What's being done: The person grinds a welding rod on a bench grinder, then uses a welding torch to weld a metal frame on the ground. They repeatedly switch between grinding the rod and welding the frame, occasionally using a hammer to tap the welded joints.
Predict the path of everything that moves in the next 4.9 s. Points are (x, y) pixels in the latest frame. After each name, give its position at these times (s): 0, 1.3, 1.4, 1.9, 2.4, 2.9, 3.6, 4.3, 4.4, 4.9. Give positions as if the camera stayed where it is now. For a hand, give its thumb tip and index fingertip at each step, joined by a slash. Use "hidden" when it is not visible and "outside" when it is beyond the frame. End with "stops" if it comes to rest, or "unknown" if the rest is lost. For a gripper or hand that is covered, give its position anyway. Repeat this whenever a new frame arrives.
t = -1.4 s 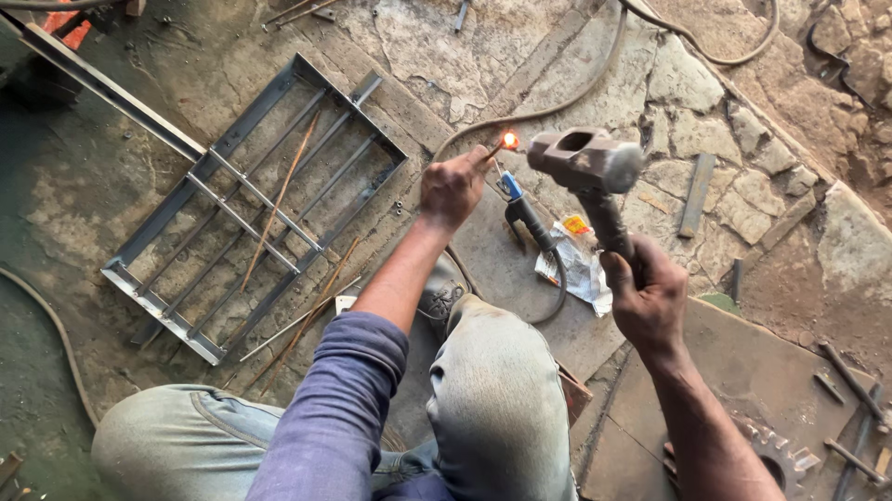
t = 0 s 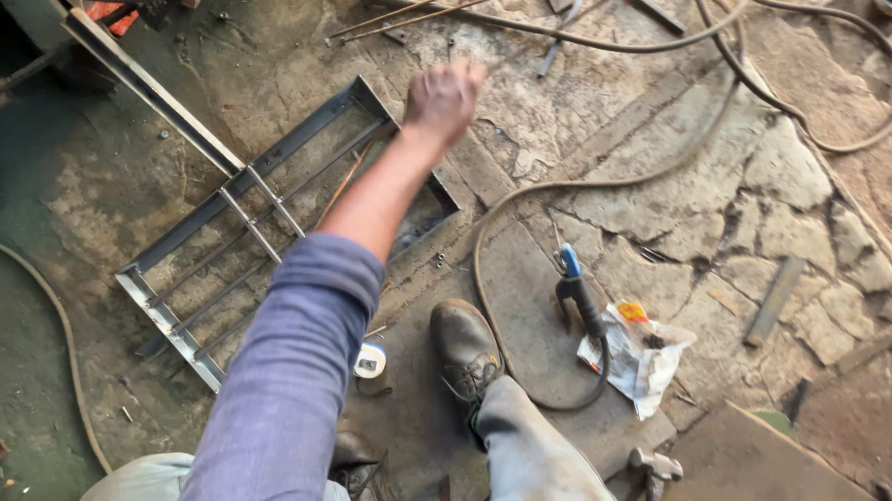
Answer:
thin copper-coloured rod: hidden (264, 369) (263, 369) (266, 378) (249, 360) (146, 274) (159, 268) (136, 214) (136, 200) (141, 180)
left hand: (468, 72)/(467, 80) (284, 409)/(279, 395) (284, 412)/(279, 401) (292, 410)/(289, 400) (281, 393)/(283, 382) (215, 309)/(212, 303) (218, 305)/(211, 292) (230, 264)/(223, 259) (239, 253)/(233, 248) (267, 238)/(265, 229)
right hand: (668, 451)/(669, 462) (630, 363)/(631, 344) (626, 357)/(633, 347) (632, 356)/(635, 348) (628, 365)/(639, 361) (632, 361)/(641, 359) (636, 370)/(639, 362) (653, 374)/(649, 372) (653, 379)/(653, 373) (539, 294)/(537, 291)

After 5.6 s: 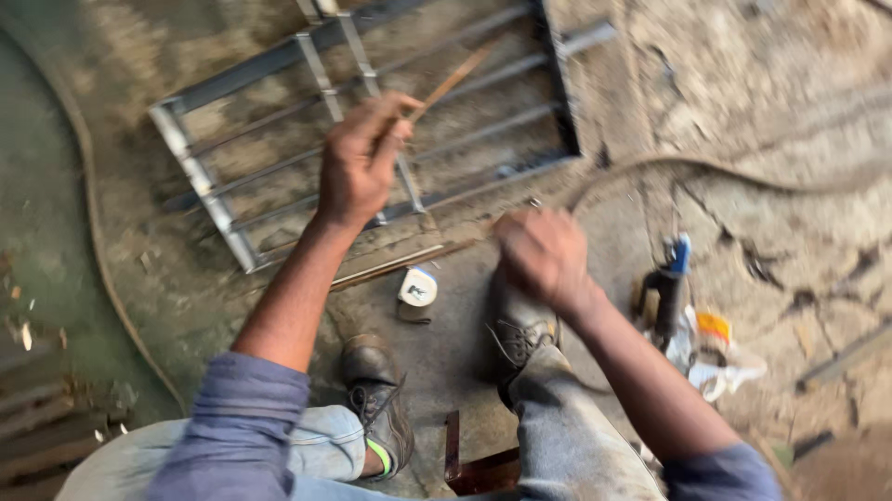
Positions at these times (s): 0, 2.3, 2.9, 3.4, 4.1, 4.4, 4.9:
thin copper-coloured rod: (397, 122) (244, 415) (235, 406) (179, 464) (184, 384) (355, 329) (553, 248)
right hand: (497, 239)/(486, 228) (234, 417)/(233, 416) (237, 415)/(227, 405) (188, 471)/(183, 467) (194, 431)/(176, 419) (431, 392)/(421, 351) (593, 326)/(604, 312)

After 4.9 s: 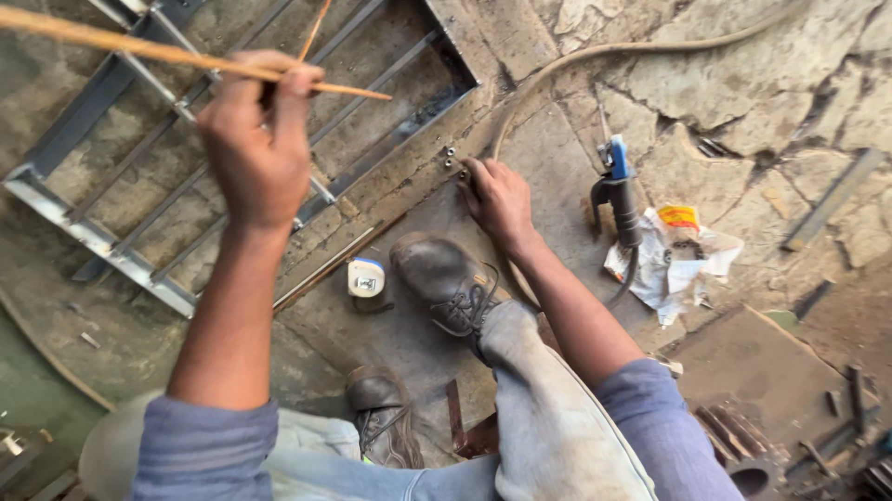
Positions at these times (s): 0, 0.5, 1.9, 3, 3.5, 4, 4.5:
thin copper-coloured rod: (230, 67) (288, 57) (302, 74) (316, 96) (318, 97) (311, 103) (304, 115)
blue and black welding electrode holder: (617, 195) (617, 195) (603, 164) (483, 140) (463, 144) (466, 133) (485, 125)
small steel nut: (463, 174) (433, 119) (397, 88) stops
left hand: (296, 69)/(300, 69) (359, 84)/(352, 78) (369, 79)/(366, 71) (381, 87)/(373, 81) (376, 89)/(375, 82) (374, 84)/(371, 75) (371, 82)/(367, 69)
right hand: (465, 187)/(467, 167) (437, 130)/(436, 122) (601, 196)/(620, 156) (461, 202)/(497, 125) (447, 197)/(471, 123) (455, 194)/(480, 120) (480, 200)/(505, 124)

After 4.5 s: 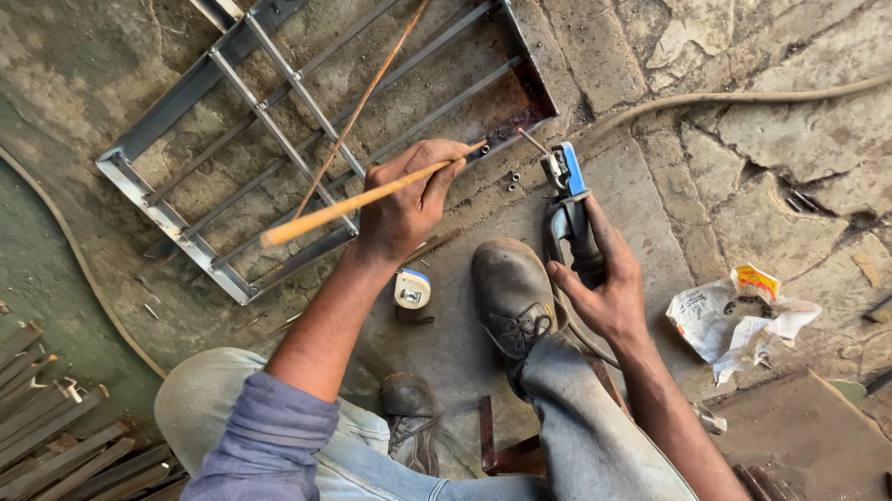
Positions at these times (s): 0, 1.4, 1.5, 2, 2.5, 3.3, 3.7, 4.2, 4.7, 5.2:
thin copper-coloured rod: (390, 188) (426, 200) (428, 199) (429, 205) (427, 198) (422, 197) (422, 194) (425, 185) (329, 18) (367, 52)
blue and black welding electrode holder: (571, 216) (537, 211) (536, 210) (540, 213) (533, 214) (531, 215) (544, 209) (581, 208) (686, 205) (662, 176)
small steel nut: (484, 149) (484, 149) (484, 149) (484, 149) (484, 149) (484, 149) (484, 149) (484, 149) (530, 65) (558, 17)
left hand: (460, 158)/(458, 148) (473, 165)/(473, 151) (473, 165)/(474, 151) (464, 164)/(474, 154) (472, 163)/(474, 150) (463, 163)/(469, 153) (473, 158)/(470, 149) (479, 157)/(481, 145) (424, 38)/(422, 42) (424, 32)/(417, 36)
right hand: (551, 268)/(591, 196) (516, 264)/(546, 194) (514, 263)/(544, 194) (516, 254)/(548, 191) (510, 257)/(547, 194) (507, 255)/(542, 191) (515, 253)/(555, 191) (540, 247)/(592, 184) (606, 226)/(677, 169) (576, 198)/(645, 129)

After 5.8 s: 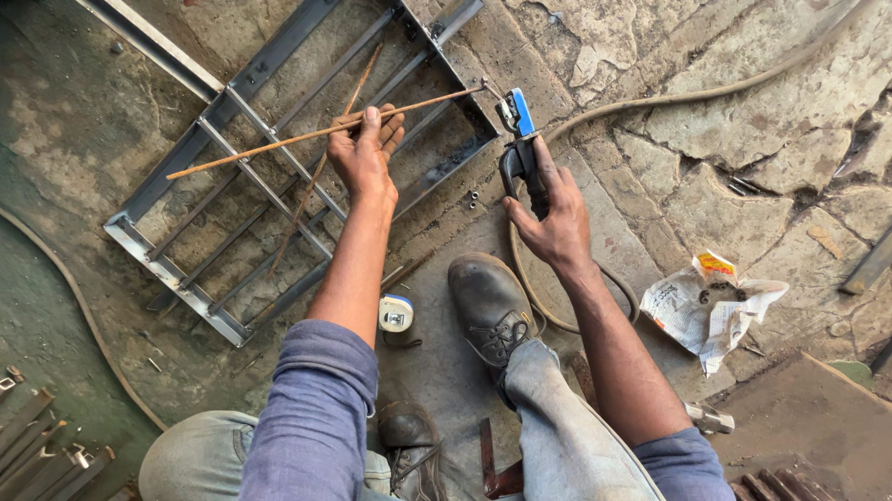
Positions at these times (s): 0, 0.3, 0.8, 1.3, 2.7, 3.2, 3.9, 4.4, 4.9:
thin copper-coloured rod: (329, 131) (326, 136) (327, 142) (331, 140) (332, 142) (330, 136) (326, 123) (281, 129) (305, 127)
blue and black welding electrode holder: (524, 154) (521, 156) (520, 160) (534, 155) (536, 179) (594, 215) (610, 201) stops
small steel nut: hidden hidden hidden hidden hidden (462, 200) (450, 194) (423, 177) (398, 162)
left hand: (371, 109)/(368, 113) (372, 111)/(370, 114) (372, 122)/(362, 118) (368, 117)/(367, 119) (367, 109)/(366, 115) (308, 42)/(332, 42) (302, 93)/(275, 77) (295, 125)/(278, 120) (300, 115)/(289, 112)
right hand: (508, 205)/(540, 136) (506, 204)/(537, 137) (502, 204)/(523, 147) (514, 202)/(553, 137) (510, 193)/(533, 149) (591, 238)/(618, 206) (474, 207)/(466, 199) (443, 183)/(432, 175) (452, 160)/(421, 153)

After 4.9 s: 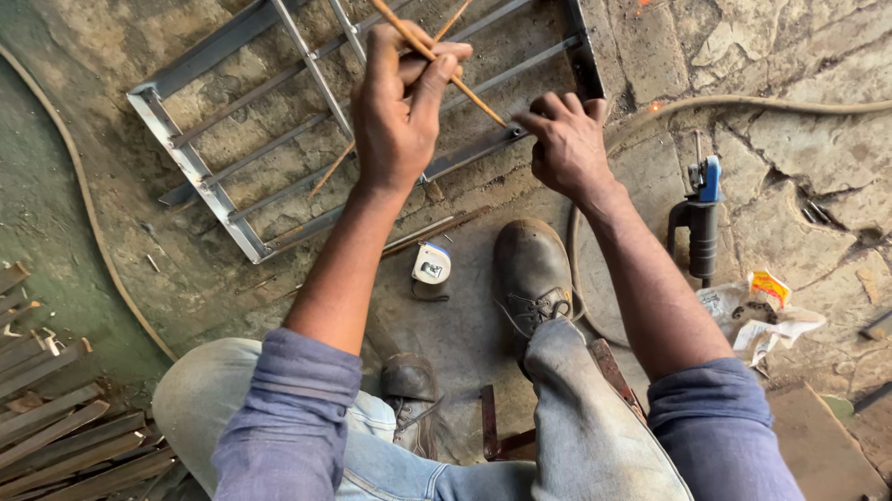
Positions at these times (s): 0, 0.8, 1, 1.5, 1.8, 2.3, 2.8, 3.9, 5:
thin copper-coloured rod: (439, 65) (464, 33) (473, 55) (503, 86) (506, 87) (508, 90) (512, 108) (512, 120) (476, 96)
blue and black welding electrode holder: (701, 216) (705, 208) (702, 215) (703, 216) (703, 217) (703, 218) (643, 223) (554, 207) (561, 204)
small steel nut: hidden outside outside (448, 6) (459, 23) (487, 46) (498, 88) (498, 106) (464, 87)
left hand: (438, 48)/(427, 40) (514, 90)/(506, 76) (521, 103)/(508, 94) (532, 114)/(527, 99) (535, 117)/(529, 104) (533, 122)/(523, 107) (532, 127)/(520, 115) (534, 131)/(525, 122) (518, 128)/(521, 112)
right hand: (551, 136)/(519, 118) (688, 224)/(730, 199) (680, 229)/(728, 204) (690, 242)/(731, 203) (691, 245)/(730, 204) (691, 241)/(731, 204) (635, 250)/(671, 209) (554, 230)/(573, 190) (558, 223)/(575, 180)

